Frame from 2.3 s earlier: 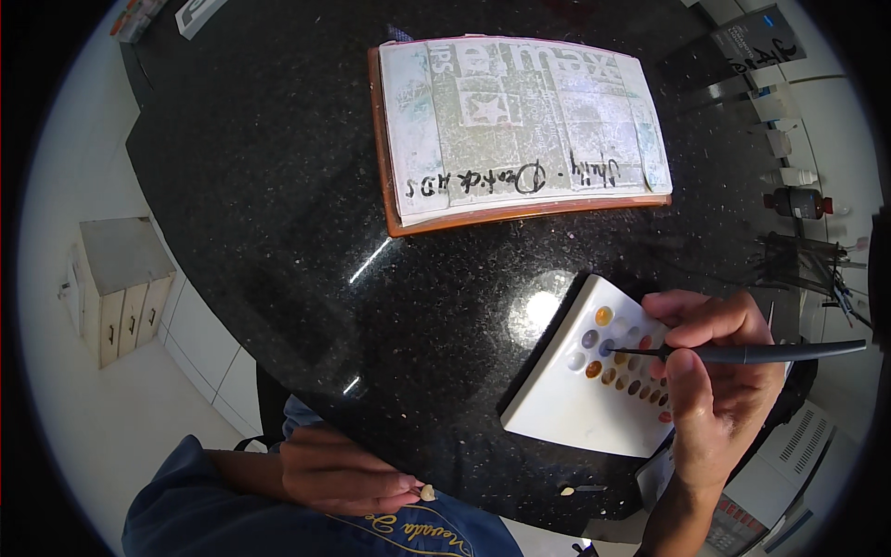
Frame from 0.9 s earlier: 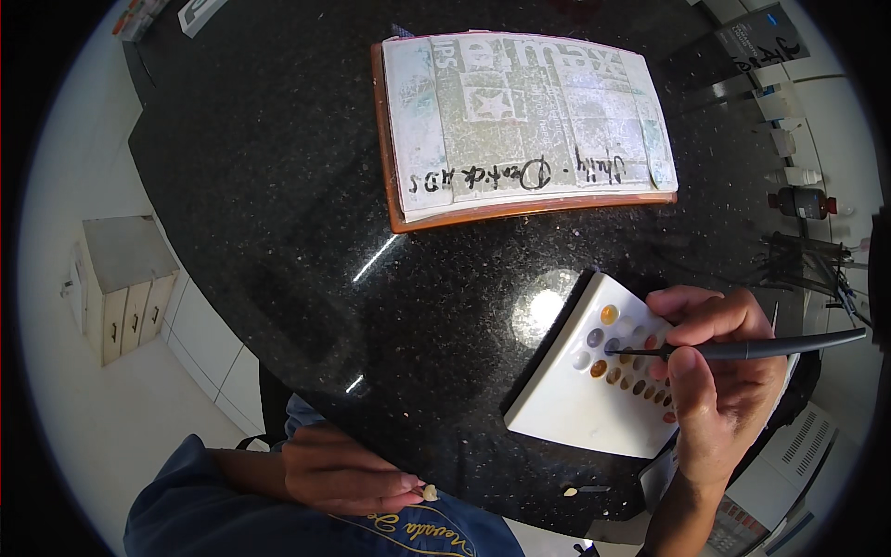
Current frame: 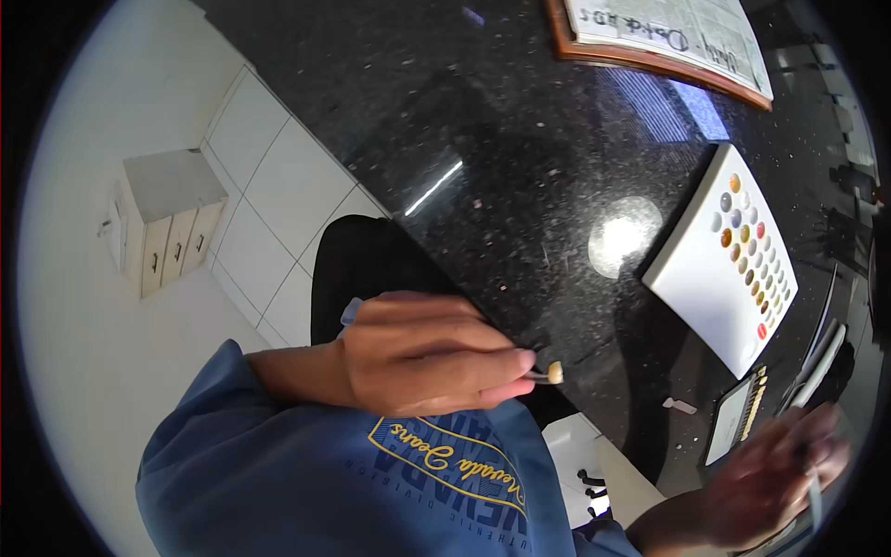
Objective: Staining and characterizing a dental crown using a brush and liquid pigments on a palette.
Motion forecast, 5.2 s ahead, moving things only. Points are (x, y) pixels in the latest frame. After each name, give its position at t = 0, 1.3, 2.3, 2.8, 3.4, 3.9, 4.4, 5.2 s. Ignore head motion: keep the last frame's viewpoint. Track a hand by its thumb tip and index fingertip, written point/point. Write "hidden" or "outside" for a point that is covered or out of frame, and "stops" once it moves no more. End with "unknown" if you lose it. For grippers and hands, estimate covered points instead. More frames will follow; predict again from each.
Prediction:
thin grey-handled brush: (813, 485) (622, 480) (625, 476) (625, 476) (622, 479) (799, 455) (842, 288) (839, 300)
metal locking forceps: (535, 375) (530, 376) (532, 377) (533, 377) (532, 376) (520, 376) (485, 419) (497, 418)
ivory dental crown: (555, 373) (553, 381) (554, 382) (554, 381) (554, 381) (539, 382) (502, 426) (512, 424)
left hand: (517, 382)/(528, 356) (512, 379)/(528, 348) (512, 382)/(535, 351) (510, 384)/(538, 352) (509, 383)/(539, 351) (507, 384)/(521, 352) (478, 420)/(494, 391) (487, 420)/(507, 392)
right hand: (811, 472)/(806, 443) (586, 468)/(627, 440) (591, 465)/(628, 440) (590, 461)/(626, 437) (584, 466)/(626, 442) (799, 446)/(809, 398) (804, 258)/(808, 251) (803, 286)/(800, 278)

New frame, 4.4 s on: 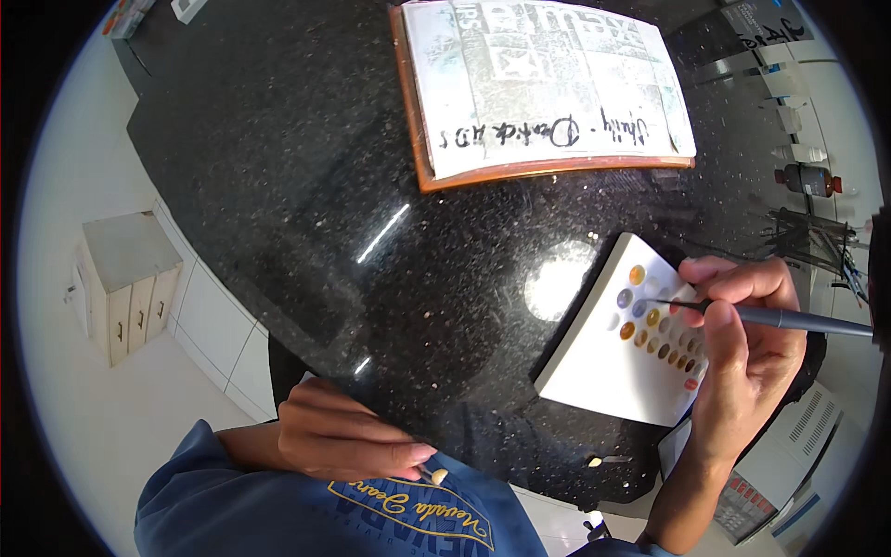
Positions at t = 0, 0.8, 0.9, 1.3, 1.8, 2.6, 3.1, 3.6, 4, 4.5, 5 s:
thin grey-handled brush: (763, 316) (762, 326) (783, 347) (574, 544) (550, 535) (550, 526) stops
metal locking forceps: (423, 472) (431, 471) (433, 470) (448, 445) (460, 448) (452, 456) stops
ivory dental crown: (439, 476) (445, 475) (449, 473) (467, 448) (480, 450) (470, 461) stops
left hand: (419, 473)/(425, 450) (425, 473)/(435, 450) (426, 472)/(438, 447) (435, 449)/(443, 426) (449, 447)/(452, 427) (440, 459)/(448, 436) stops
right hand: (714, 296)/(721, 286) (716, 321)/(714, 311) (765, 346)/(747, 329) outside/(595, 520) (514, 532)/(566, 504) (512, 528)/(566, 495) (507, 530)/(563, 498) (504, 533)/(558, 502) (499, 536)/(558, 503) (505, 531)/(559, 500) (504, 530)/(558, 499)

